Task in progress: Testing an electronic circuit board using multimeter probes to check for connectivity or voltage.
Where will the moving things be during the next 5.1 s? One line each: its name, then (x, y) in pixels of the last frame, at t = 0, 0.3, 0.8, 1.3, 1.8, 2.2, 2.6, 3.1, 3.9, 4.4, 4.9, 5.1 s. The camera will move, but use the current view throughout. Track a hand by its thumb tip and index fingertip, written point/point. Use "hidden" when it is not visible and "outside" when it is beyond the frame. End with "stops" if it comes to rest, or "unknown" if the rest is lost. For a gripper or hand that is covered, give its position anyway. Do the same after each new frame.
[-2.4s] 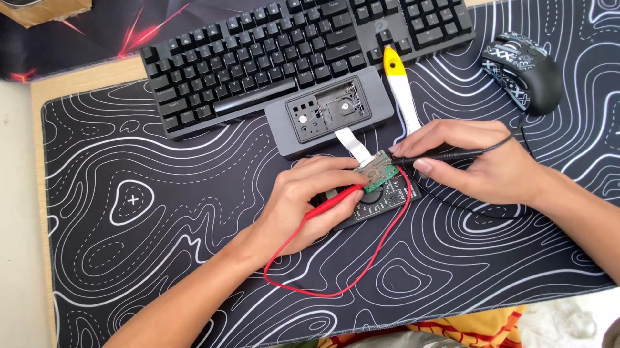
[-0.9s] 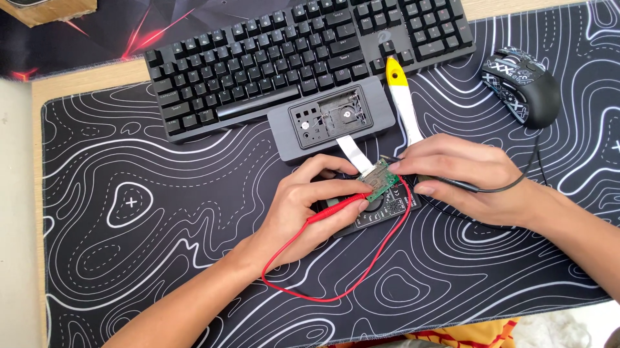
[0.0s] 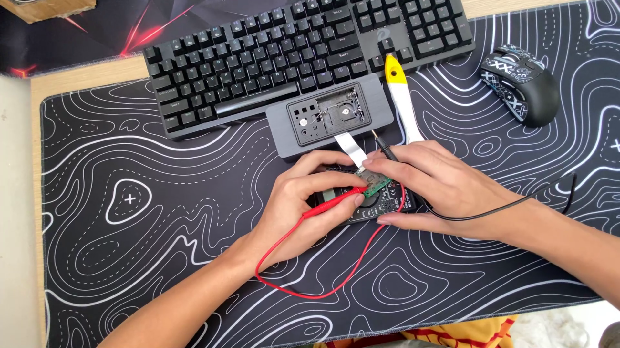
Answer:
red multimeter probe: (332, 203) (326, 212) (330, 222) (327, 221) (324, 219) (314, 212) (316, 214) (329, 210) (337, 209) stops
black multimeter probe: (395, 162) (396, 161) (403, 164) (402, 162) (404, 157) (401, 161) (401, 160) (399, 160) (424, 161) (432, 185) (435, 178) (435, 178)
left hand: (360, 197)/(366, 186) (354, 202)/(358, 190) (358, 210)/(362, 199) (357, 208)/(359, 199) (356, 204)/(356, 198) (346, 197)/(349, 191) (347, 198)/(351, 193) (358, 200)/(362, 189) (362, 200)/(369, 187) (361, 199)/(369, 188) (361, 201)/(367, 186) (366, 199)/(370, 187)
right hand: (383, 225)/(369, 163) (385, 226)/(374, 162) (391, 198)/(374, 164) (392, 196)/(375, 164) (392, 196)/(377, 164) (387, 199)/(377, 169) (386, 197)/(374, 167) (387, 197)/(376, 167) (419, 179)/(395, 144) (410, 194)/(390, 180) (411, 186)/(393, 177) (410, 186)/(393, 178)

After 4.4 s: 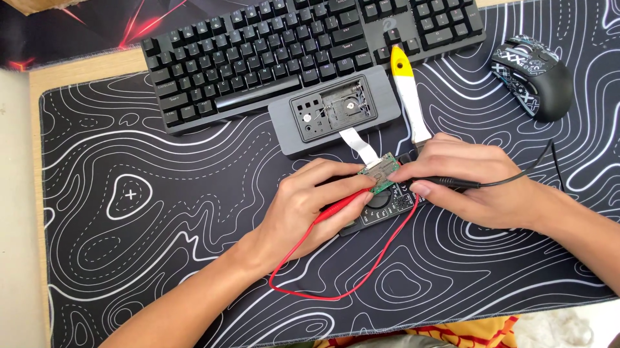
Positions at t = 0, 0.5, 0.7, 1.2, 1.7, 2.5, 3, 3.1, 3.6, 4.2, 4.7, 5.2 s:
black multimeter probe: (439, 181) (442, 174) (443, 174) (443, 171) (440, 171) (444, 167) (443, 170) (443, 169) (444, 169) (444, 163) (437, 163) (436, 164)
right hand: (416, 191)/(395, 176) (417, 182)/(399, 173) (416, 181)/(398, 174) (416, 181)/(400, 166) (414, 183)/(405, 166) (421, 177)/(410, 160) (420, 180)/(410, 163) (419, 181)/(409, 164) (421, 180)/(410, 166) (421, 172)/(409, 159) (413, 173)/(402, 161) (412, 174)/(402, 160)

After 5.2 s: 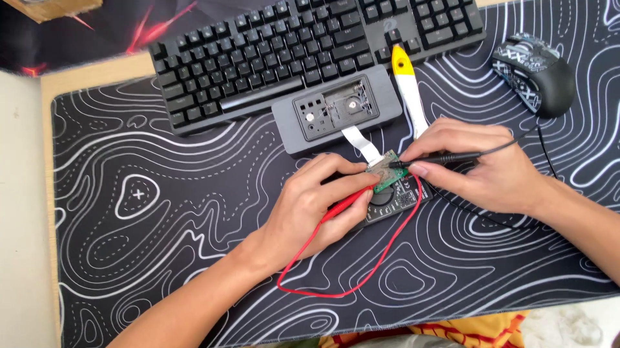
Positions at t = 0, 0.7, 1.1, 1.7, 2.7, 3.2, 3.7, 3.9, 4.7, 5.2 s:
red multimeter probe: (345, 204) (343, 206) (341, 204) (344, 205) (344, 209) (344, 214) (345, 217) (346, 215) (344, 220) (345, 214)
right hand: (413, 170)/(403, 156) (410, 171)/(400, 157) (412, 164)/(401, 153) (411, 171)/(396, 157) (414, 166)/(400, 154) (414, 169)/(402, 157) (425, 161)/(415, 152) (422, 168)/(415, 156) (420, 171)/(416, 165) (420, 171)/(416, 165)

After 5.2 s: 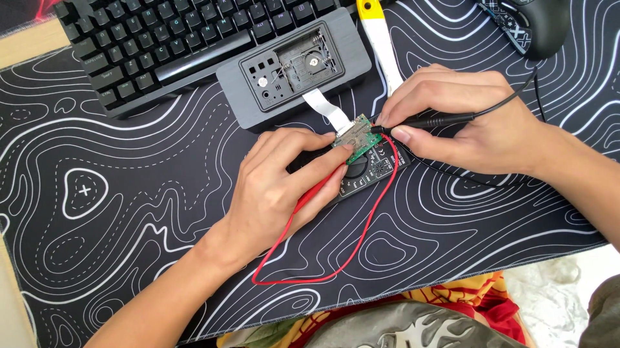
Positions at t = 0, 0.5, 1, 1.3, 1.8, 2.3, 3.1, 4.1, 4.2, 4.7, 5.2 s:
black multimeter probe: (424, 123) (423, 123) (424, 123) (424, 124) (423, 121) (422, 122) (423, 120) (418, 127) (408, 133) stops
right hand: (394, 136)/(390, 128) (393, 136)/(388, 126) (392, 137)/(389, 127) (394, 136)/(387, 127) (395, 135)/(388, 126) (394, 136)/(387, 125) (396, 136)/(389, 126) (388, 141)/(382, 130) (380, 148)/(370, 132) (376, 149)/(365, 131) (377, 144)/(367, 130)

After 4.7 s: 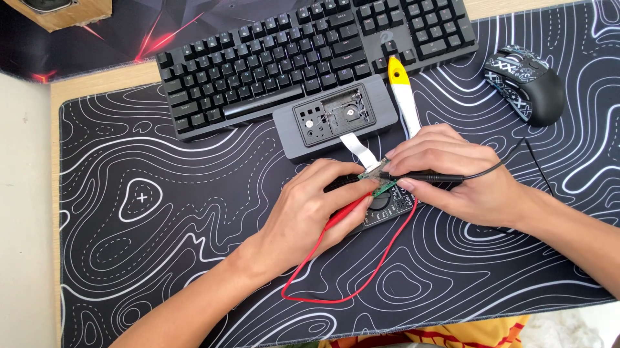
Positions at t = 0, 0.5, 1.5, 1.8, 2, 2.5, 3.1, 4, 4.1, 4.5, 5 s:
black multimeter probe: (422, 177) (425, 175) (426, 174) (425, 176) (424, 176) (425, 174) (426, 174) (422, 177) (423, 175) (429, 168) (429, 163)
right hand: (399, 188)/(390, 172) (400, 184)/(392, 172) (401, 184)/(393, 172) (400, 185)/(392, 173) (400, 186)/(392, 173) (400, 183)/(394, 173) (401, 183)/(393, 171) (397, 187)/(390, 173) (399, 183)/(392, 170) (406, 177)/(399, 167) (406, 174)/(395, 166)

